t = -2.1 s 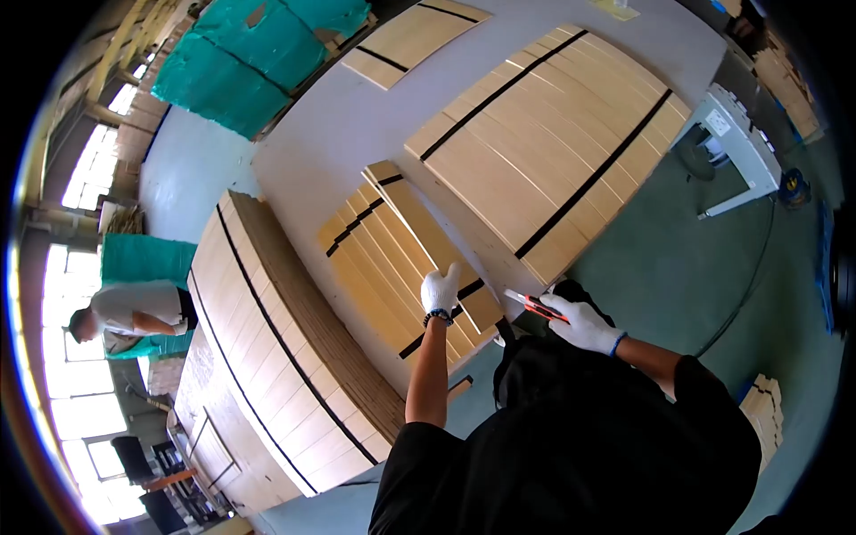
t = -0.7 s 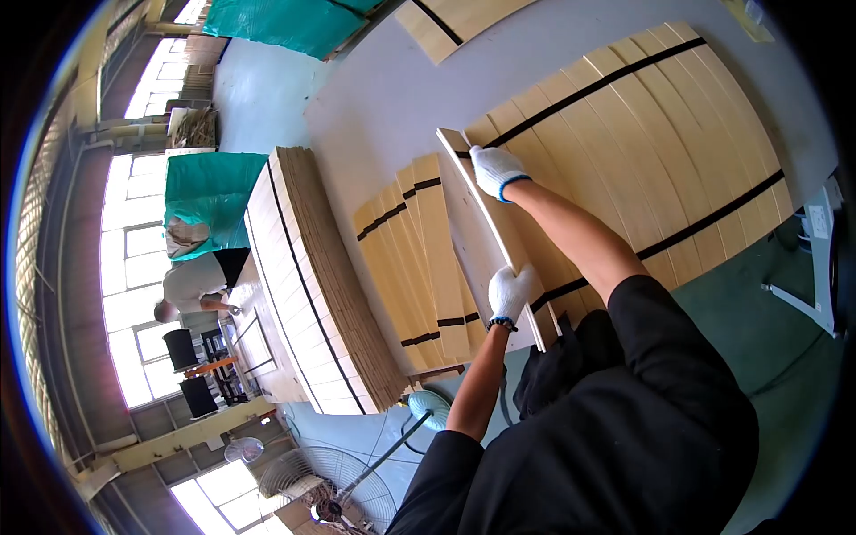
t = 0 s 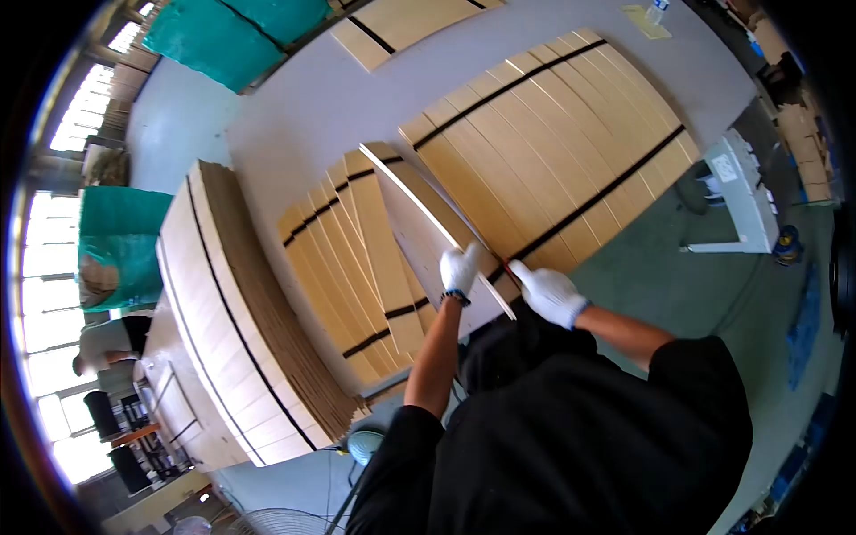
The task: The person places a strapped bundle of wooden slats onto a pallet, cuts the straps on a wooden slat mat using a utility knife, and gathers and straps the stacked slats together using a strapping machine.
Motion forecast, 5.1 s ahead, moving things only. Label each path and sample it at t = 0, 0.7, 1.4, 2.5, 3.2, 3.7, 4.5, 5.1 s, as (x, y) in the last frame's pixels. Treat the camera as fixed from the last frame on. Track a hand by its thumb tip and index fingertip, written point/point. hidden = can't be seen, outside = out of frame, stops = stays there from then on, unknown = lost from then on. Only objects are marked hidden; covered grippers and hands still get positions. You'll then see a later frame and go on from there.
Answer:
red utility knife: (510, 272) (520, 304) (488, 147) (489, 165) (443, 121) (452, 129) (449, 127) (486, 170)
taped wooden slat bundle: (439, 225) (402, 244) (411, 236) stops
left hand: (475, 243)/(469, 261) (412, 277)/(399, 286) (497, 210)/(491, 231) (505, 210)/(493, 229) (501, 212)/(494, 234) stops
right hand: (528, 286)/(518, 268) (534, 323)/(533, 296) (498, 159)/(492, 139) (505, 181)/(495, 163) (453, 124)/(445, 119) (465, 138)/(463, 135) (458, 132)/(449, 124) (446, 131)/(449, 131)

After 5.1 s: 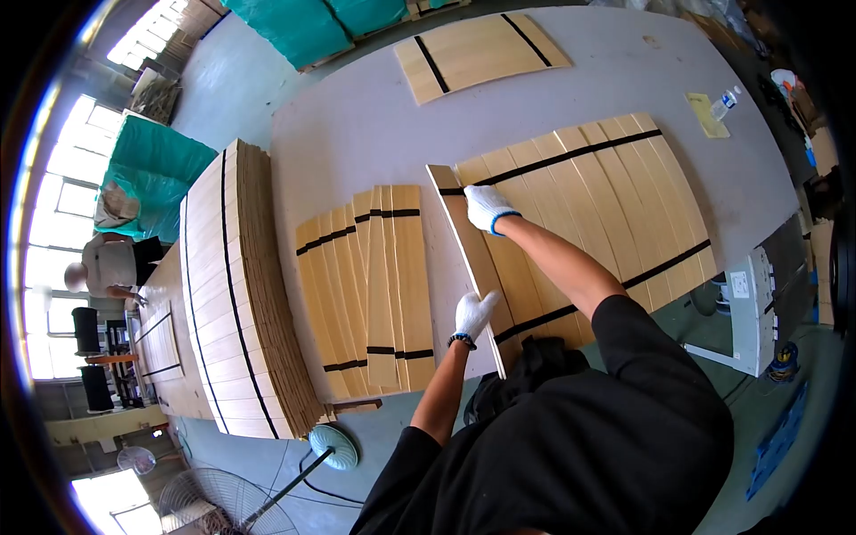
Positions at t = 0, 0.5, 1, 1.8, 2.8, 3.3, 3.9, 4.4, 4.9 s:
red utility knife: (494, 251) (511, 301) (521, 338) (528, 409) (564, 313) (569, 248) (499, 182) (541, 283) (553, 353)
taped wooden slat bundle: (472, 263) (474, 262) (477, 264) (469, 270) (445, 278) stops
left hand: (495, 289)/(486, 306) (494, 293)/(483, 311) (502, 316)/(491, 324) (488, 321)/(475, 325) (458, 317)/(443, 322) (521, 292)/(506, 307) (537, 283)/(527, 295) (528, 287)/(519, 301) (524, 289)/(512, 300)
right hand: (469, 201)/(472, 200) (523, 311)/(518, 298) (531, 350)/(530, 335) (534, 422)/(534, 406) (572, 332)/(574, 308) (578, 265)/(575, 244) (506, 183)/(505, 182) (552, 289)/(546, 278) (565, 374)/(563, 358)

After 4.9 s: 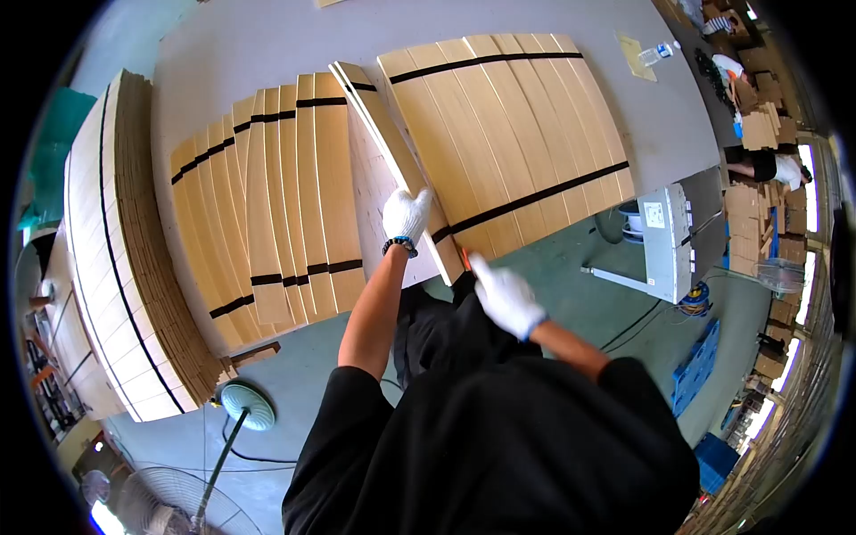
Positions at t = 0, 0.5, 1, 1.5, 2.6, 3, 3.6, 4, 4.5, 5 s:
red utility knife: (467, 261) (480, 265) (485, 118) hidden (520, 263) (524, 171) (490, 59) (475, 59) (543, 217) (530, 250)
taped wooden slat bundle: (399, 163) (356, 172) stops
taped wooden slat bundle: (428, 151) (428, 151) (422, 150) (435, 142) (385, 163) stops
taped wooden slat bundle: (456, 143) (456, 143) (456, 143) (456, 143) (456, 143) (456, 143) (468, 127) (464, 127) (454, 134) (414, 147)
left hand: (426, 190)/(412, 204) (370, 208)/(353, 218) (446, 177)/(421, 184) (474, 155)/(459, 170) (407, 182)/(385, 200) (412, 181)/(394, 175) (504, 150)/(485, 165) (502, 151)/(485, 165) (478, 159)/(464, 170) (433, 167)/(414, 182)
right hand: (484, 284)/(478, 266) (493, 287)/(495, 261) (494, 136)/(492, 115) (444, 62)/(441, 63) (530, 281)/(529, 257) (535, 191)/(533, 169) (498, 70)/(492, 56) (482, 62)/(477, 62) (558, 231)/(551, 221) (542, 267)/(542, 245)

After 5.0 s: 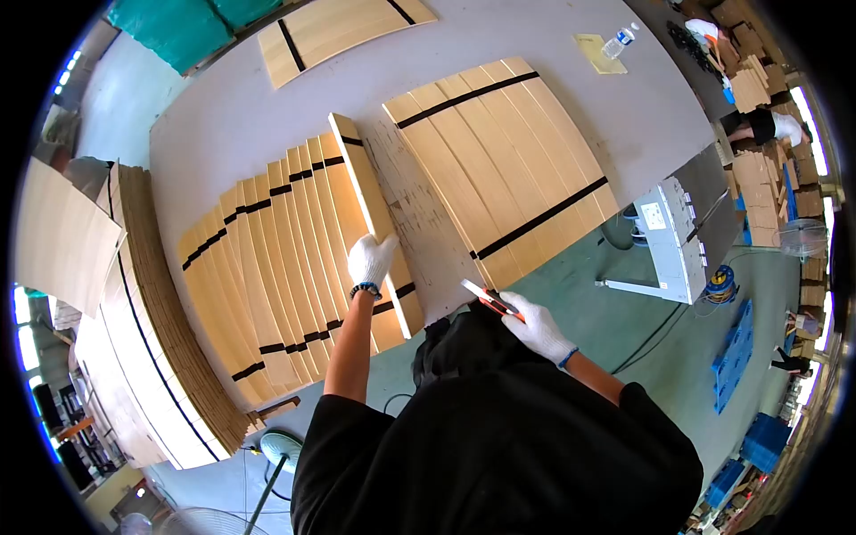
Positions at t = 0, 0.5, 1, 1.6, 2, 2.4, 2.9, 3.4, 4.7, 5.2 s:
red utility knife: (492, 301) (498, 228) (485, 120) (524, 211) (546, 278) (538, 286) (522, 179) (488, 98) (566, 285) (562, 187)
taped wooden slat bundle: (440, 187) (440, 187) (443, 179) (438, 182) (435, 186) (401, 197) stops
taped wooden slat bundle: (465, 175) (465, 175) (465, 175) (465, 175) (465, 175) (465, 175) (465, 175) (466, 164) (439, 180) (423, 184)
left hand: (392, 236)/(380, 251) (428, 241)/(418, 243) (491, 193)/(476, 211) (482, 193)/(467, 212) (470, 200)/(457, 218) (424, 218)/(409, 233) (458, 213)/(443, 220) (511, 177)/(499, 191) (462, 195)/(449, 214) (433, 201)/(420, 205)
right hand: (506, 316)/(506, 293) (513, 247)/(510, 226) (493, 130)/(488, 115) (461, 124)/(457, 123) (562, 289)/(553, 276) (549, 302)/(550, 279) (536, 197)/(531, 176) (496, 106)/(492, 94) (579, 300)/(576, 277) (576, 202)/(568, 183)

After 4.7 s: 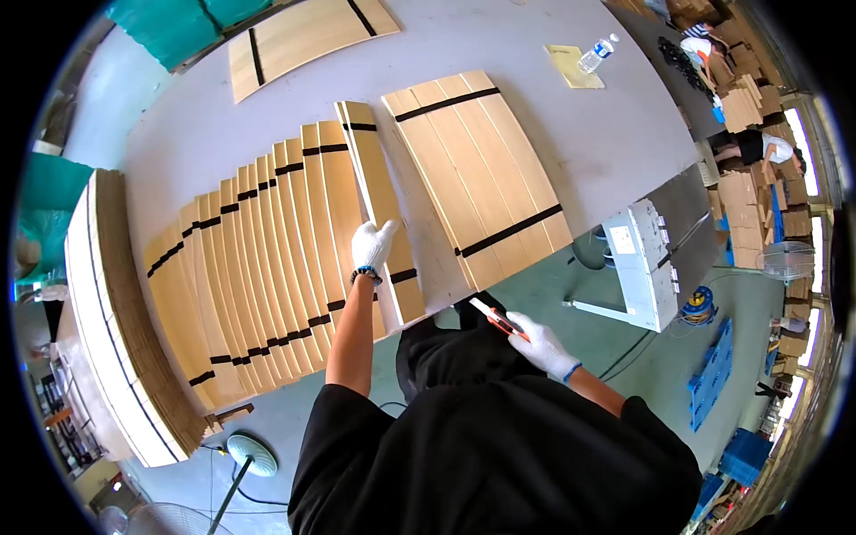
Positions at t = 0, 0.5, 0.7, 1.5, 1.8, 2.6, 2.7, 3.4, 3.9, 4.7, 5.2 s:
red utility knife: (499, 320) (501, 215) (504, 168) (448, 111) (535, 268) (528, 196) (527, 177) (470, 86) (483, 131) (504, 216) (514, 281)
taped wooden slat bundle: (379, 203) (360, 207) (375, 207) (375, 207) (375, 207) (375, 207) (375, 207) hidden hidden hidden hidden
taped wooden slat bundle: (431, 182) (431, 182) (431, 182) (444, 176) (432, 183) (392, 192) stops
left hand: (395, 222)/(383, 239) (363, 228)/(349, 232) (419, 207)/(407, 217) (476, 188)/(462, 205) (456, 190)/(445, 208) (420, 210)/(406, 219) (452, 204)/(436, 215) (506, 186)/(488, 199) (501, 186)/(493, 197) (485, 211)/(472, 225) (474, 219)/(464, 233)
right hand: (511, 337)/(512, 312) (515, 232)/(510, 210) (517, 186)/(511, 167) (455, 115)/(453, 117) (548, 275)/(539, 263) (542, 216)/(537, 196) (539, 196)/(534, 179) (482, 101)/(472, 91) (479, 105)/(481, 108) (517, 236)/(513, 215) (525, 298)/(519, 274)

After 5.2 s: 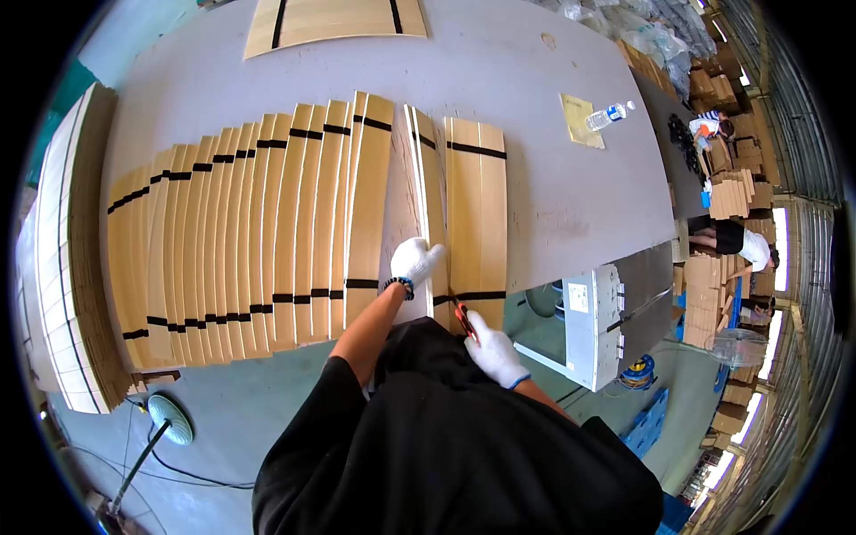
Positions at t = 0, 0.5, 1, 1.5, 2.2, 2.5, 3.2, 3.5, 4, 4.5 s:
red utility knife: (464, 318) (466, 346) (492, 313) (537, 233) (519, 140) (507, 131) (484, 115) (500, 152) (514, 234) (494, 248)
taped wooden slat bundle: (429, 207) (425, 214) (396, 203) stops
taped wooden slat bundle: (463, 218) (463, 218) (463, 218) (459, 204) (462, 192) (463, 186) (470, 183) (440, 166) (439, 178) (448, 175)
left hand: (440, 247)/(426, 258) (440, 245)/(421, 256) (408, 237)/(391, 236) (490, 242)/(462, 239) (497, 226)/(481, 232) (504, 225)/(488, 225) (495, 193)/(489, 201) (467, 175)/(466, 176) (467, 174)/(448, 178) (479, 217)/(460, 214)
right hand: (471, 337)/(471, 313) (472, 360)/(470, 338) (495, 334)/(503, 309) (540, 254)/(545, 234) (523, 158)/(521, 142) (490, 138)/(486, 133) (490, 120)/(481, 117) (511, 168)/(503, 159) (525, 252)/(520, 236) (498, 277)/(500, 254)

